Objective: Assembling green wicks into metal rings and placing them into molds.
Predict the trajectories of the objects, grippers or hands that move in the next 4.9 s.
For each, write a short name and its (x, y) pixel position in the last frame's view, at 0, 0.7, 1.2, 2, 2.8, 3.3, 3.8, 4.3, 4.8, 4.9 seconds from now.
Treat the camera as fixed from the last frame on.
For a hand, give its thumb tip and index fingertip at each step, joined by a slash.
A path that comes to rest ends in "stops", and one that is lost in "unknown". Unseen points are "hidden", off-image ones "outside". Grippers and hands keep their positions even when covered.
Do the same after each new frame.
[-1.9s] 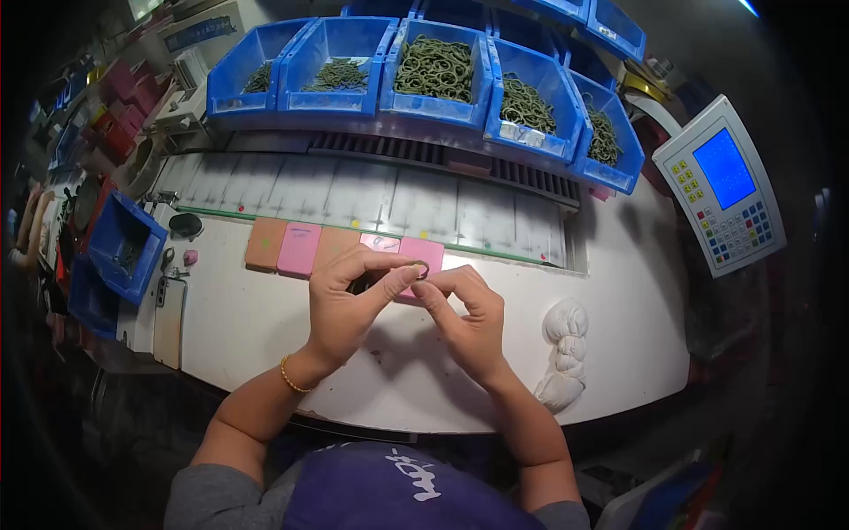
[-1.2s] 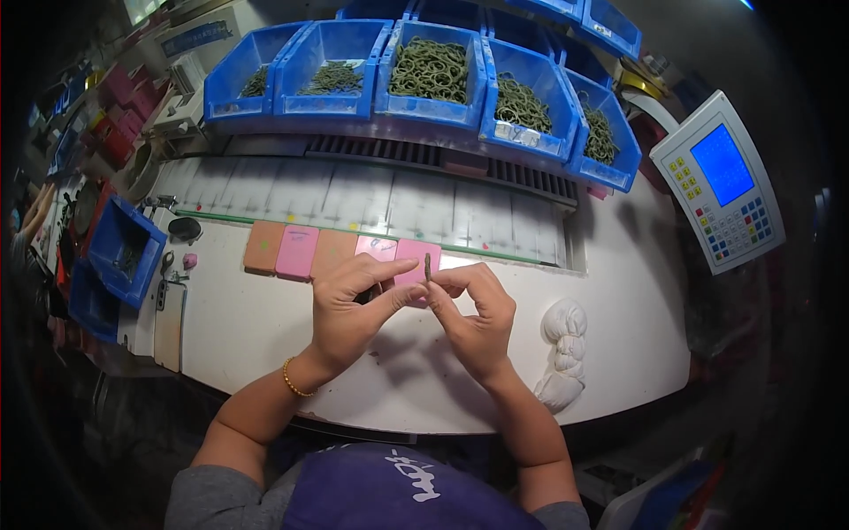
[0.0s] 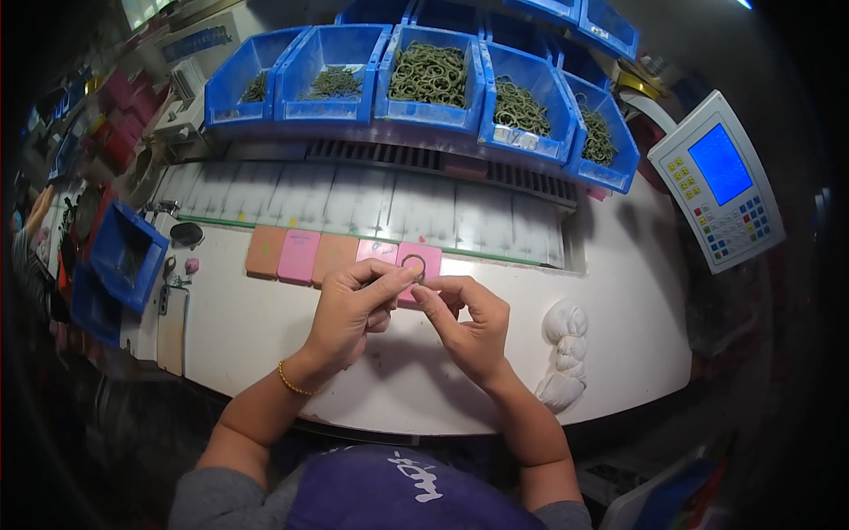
left hand: (402, 270)/(407, 285) (351, 237)/(398, 233) (384, 253)/(415, 253) (407, 272)/(416, 271) stops
right hand: (419, 293)/(423, 285) (397, 269)/(386, 236) (431, 277)/(427, 261) (427, 282)/(428, 288) (424, 286)/(427, 292) (418, 288)/(421, 285) (432, 283)/(428, 288) (430, 285)/(424, 294) stops

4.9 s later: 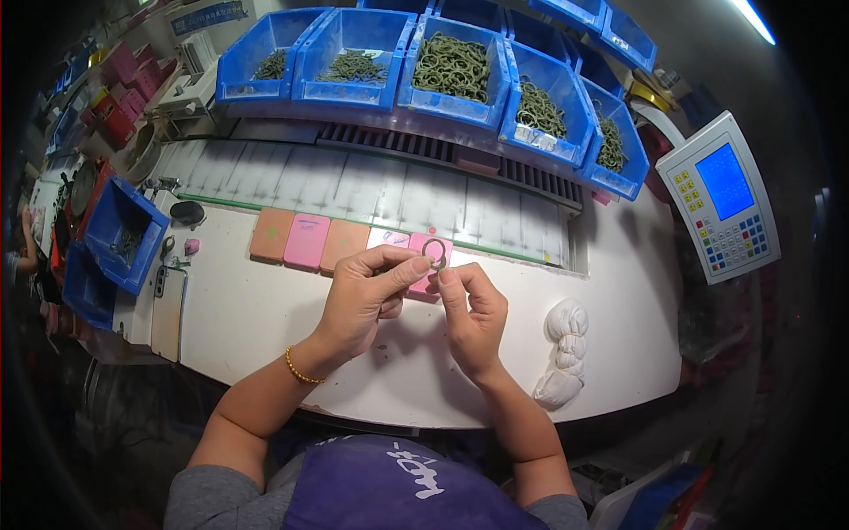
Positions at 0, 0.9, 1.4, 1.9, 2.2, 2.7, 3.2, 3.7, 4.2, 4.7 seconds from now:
green ring-shaped piece: (434, 253) (455, 200) hidden hidden hidden hidden hidden hidden hidden hidden
green ring-shaped piece: hidden hidden hidden (439, 254) (430, 253) (431, 260) (430, 262) (431, 263) (431, 270) (440, 279)
bunch of green rings: hidden (387, 284) (412, 292) hidden hidden hidden hidden hidden (379, 281) (384, 293)
left hand: (417, 261)/(427, 262) (383, 233)/(419, 242) (384, 231)/(444, 246) (424, 269)/(442, 267) (427, 268)/(430, 257) (423, 265)/(431, 273) (423, 266)/(428, 277) (424, 269)/(429, 273) (423, 273)/(429, 263) (427, 288)/(432, 272)
right hand: (439, 275)/(434, 282) (464, 226)/(469, 230) (425, 283)/(414, 258) (451, 275)/(449, 264) (436, 278)/(433, 273) (433, 289)/(429, 286) (429, 292)/(429, 289) (428, 293)/(430, 290) (432, 292)/(436, 287) (452, 287)/(463, 269)

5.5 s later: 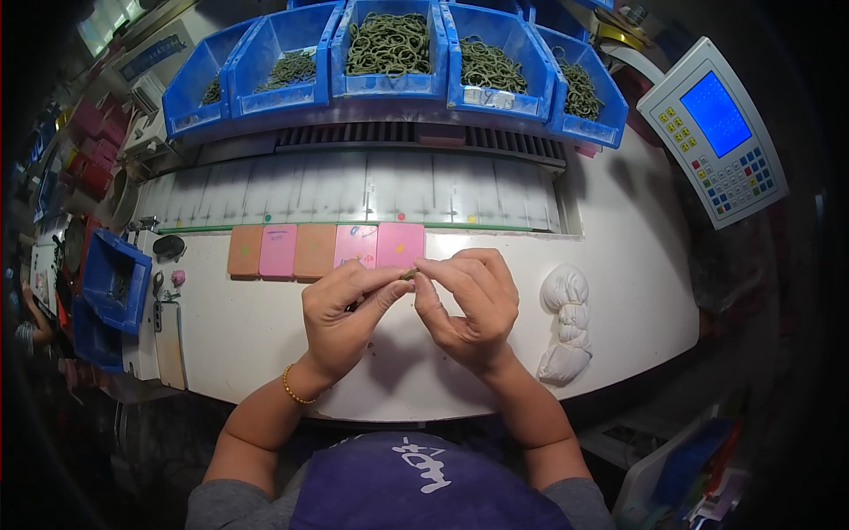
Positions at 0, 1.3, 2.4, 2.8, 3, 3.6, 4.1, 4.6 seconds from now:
green ring-shaped piece: (409, 274) (410, 272) (412, 274) (405, 271) (402, 267) (413, 249) (410, 255) (405, 258)
left hand: (403, 287)/(402, 269) (401, 281)/(406, 268) (402, 286)/(406, 271) (390, 265)/(402, 266) (385, 259)/(400, 267) (377, 253)/(389, 247) (385, 263)/(398, 261) (386, 260)/(400, 263)

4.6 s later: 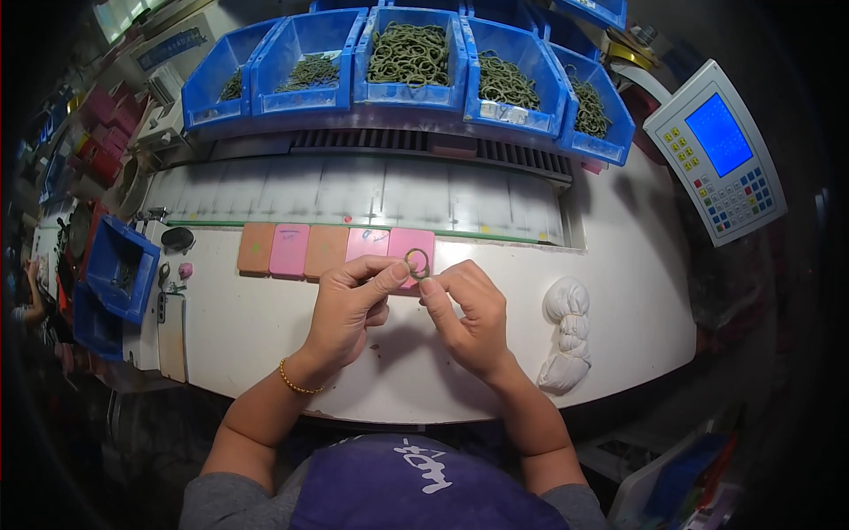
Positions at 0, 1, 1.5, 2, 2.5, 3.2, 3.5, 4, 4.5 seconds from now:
green ring-shaped piece: (417, 262) (418, 265) (407, 276) (412, 282) (410, 279) (413, 273) stops
left hand: (398, 263)/(411, 268) (403, 277)/(410, 264) (407, 283)/(408, 270) (408, 289)/(409, 273) (409, 287)/(411, 275) (388, 261)/(414, 273) (389, 264)/(413, 269) (393, 271)/(411, 269) (406, 286)/(410, 272)
right hand: (425, 287)/(419, 284) (419, 290)/(420, 288) (410, 296)/(415, 290) (423, 289)/(425, 274) (421, 292)/(418, 275) (419, 298)/(423, 300) (418, 298)/(422, 300) (417, 297)/(422, 296) (435, 284)/(437, 258)

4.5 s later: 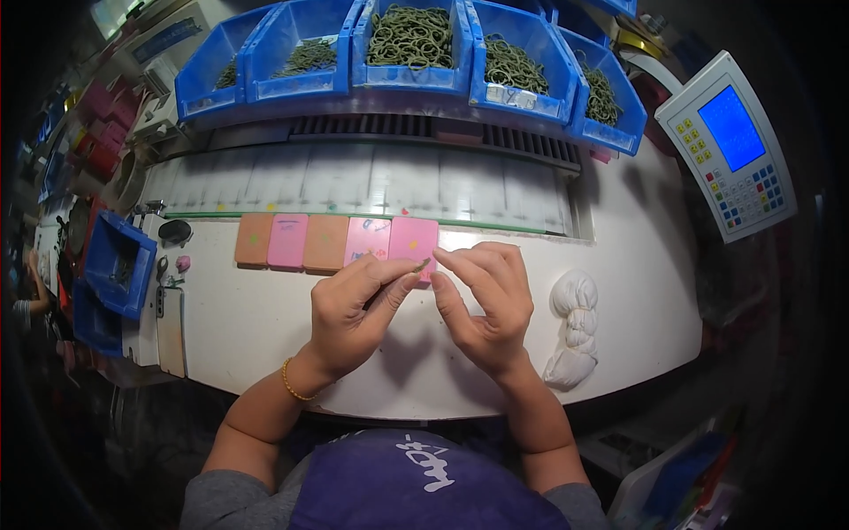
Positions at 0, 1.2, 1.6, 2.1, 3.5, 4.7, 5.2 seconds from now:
left hand: (409, 279)/(412, 264) (411, 282)/(418, 267) (411, 283)/(420, 266) (411, 282)/(422, 266) (411, 281)/(419, 265) (415, 279)/(421, 266) (398, 262)/(417, 265)

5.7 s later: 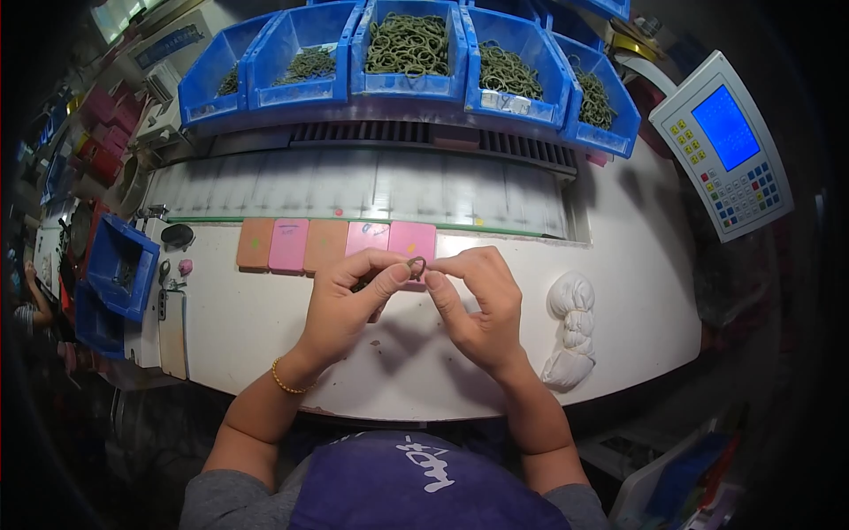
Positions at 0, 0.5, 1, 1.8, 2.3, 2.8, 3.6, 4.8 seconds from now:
left hand: (399, 271)/(410, 268) (410, 284)/(414, 273) (414, 285)/(417, 276) (412, 288)/(414, 278) (398, 267)/(412, 281) (396, 265)/(410, 281) (410, 285)/(415, 282) (412, 284)/(420, 280)
right hand: (427, 280)/(431, 275) (457, 317)/(462, 340) (442, 318)/(462, 339) (437, 324)/(450, 338) (450, 272)/(450, 280) (442, 274)/(442, 269) (436, 284)/(434, 272) (440, 285)/(437, 274)

